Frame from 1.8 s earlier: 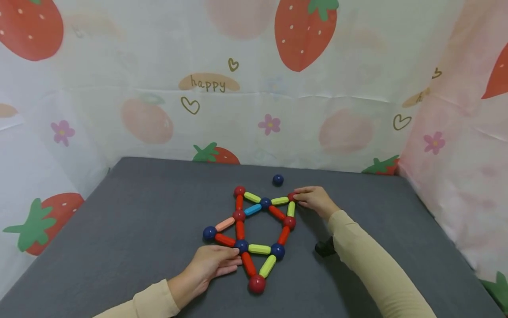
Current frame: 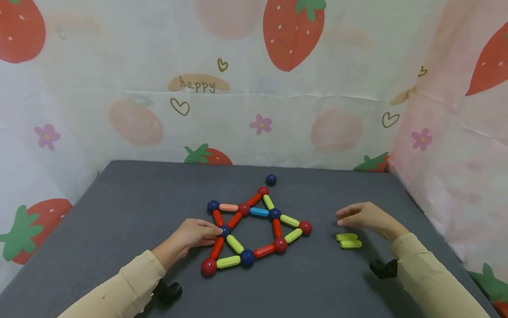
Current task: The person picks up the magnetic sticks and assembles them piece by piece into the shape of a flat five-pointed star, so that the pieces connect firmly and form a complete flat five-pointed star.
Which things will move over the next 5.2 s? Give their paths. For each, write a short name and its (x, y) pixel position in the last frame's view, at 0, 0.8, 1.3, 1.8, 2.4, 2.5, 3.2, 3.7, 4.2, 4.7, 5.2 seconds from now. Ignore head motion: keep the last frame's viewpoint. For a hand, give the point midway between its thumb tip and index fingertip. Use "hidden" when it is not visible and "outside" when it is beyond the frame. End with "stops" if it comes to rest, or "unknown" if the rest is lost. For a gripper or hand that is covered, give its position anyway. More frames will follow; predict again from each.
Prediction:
lime green magnetic stick: (347, 237) (346, 236) (343, 234) (317, 228) (264, 269) (260, 270) (252, 273) stops
lime green magnetic stick: (351, 244) (351, 244) (351, 244) (351, 244) (351, 244) (351, 244) (351, 244) (351, 244) (350, 244) (349, 245) (330, 254)
right hand: (326, 216) (339, 230) (335, 230) (310, 226) (264, 261) (260, 263) (269, 258) (322, 233) (338, 231) (338, 238) (319, 246)

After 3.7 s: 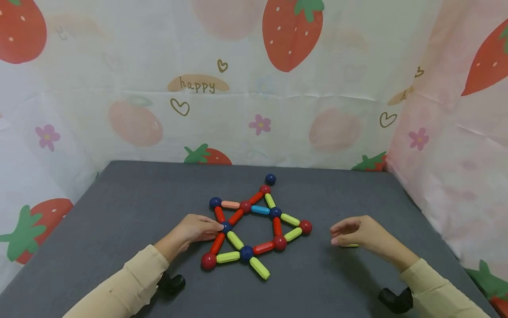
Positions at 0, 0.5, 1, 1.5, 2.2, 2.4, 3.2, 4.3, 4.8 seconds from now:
lime green magnetic stick: (349, 245) (349, 243) (348, 243) (329, 252) (288, 262) (285, 260) (272, 259) stops
right hand: (321, 231) (337, 230) (337, 237) (318, 244) (281, 252) (279, 252) (289, 237) (285, 175) (270, 172)

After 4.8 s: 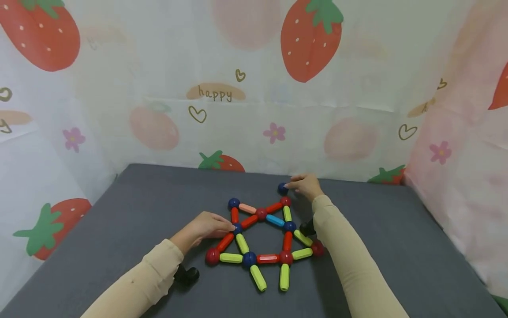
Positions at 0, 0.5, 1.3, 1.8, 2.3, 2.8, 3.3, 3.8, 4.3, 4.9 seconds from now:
multicolored magnetic star assembly: (264, 237) (264, 237) (264, 237) (267, 232) (272, 226) stops
lime green magnetic stick: (258, 277) (258, 277) (258, 277) (258, 277) (258, 277) (258, 277) (258, 277) (258, 277) (277, 262) (274, 261)
lime green magnetic stick: (284, 276) (284, 276) (284, 276) (284, 276) (284, 276) (284, 276) (284, 276) (299, 260) (295, 259) (292, 258)
dark blue magnetic ball: (283, 188) (282, 188) (294, 201) (297, 234) (298, 268) (295, 281) (290, 280) (289, 280) (287, 279) (286, 276)
right hand: (283, 180) (277, 184) (288, 195) (291, 225) (293, 258) (291, 271) (291, 263) (287, 255) stops

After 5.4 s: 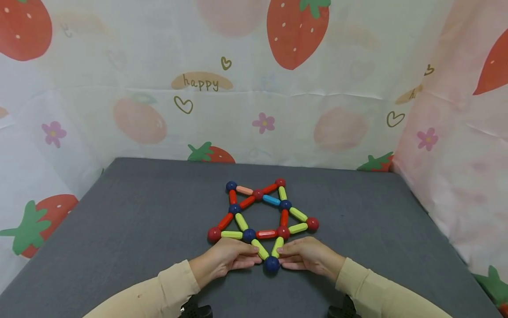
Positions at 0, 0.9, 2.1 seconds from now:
right hand: (273, 243) (311, 219) (300, 202)

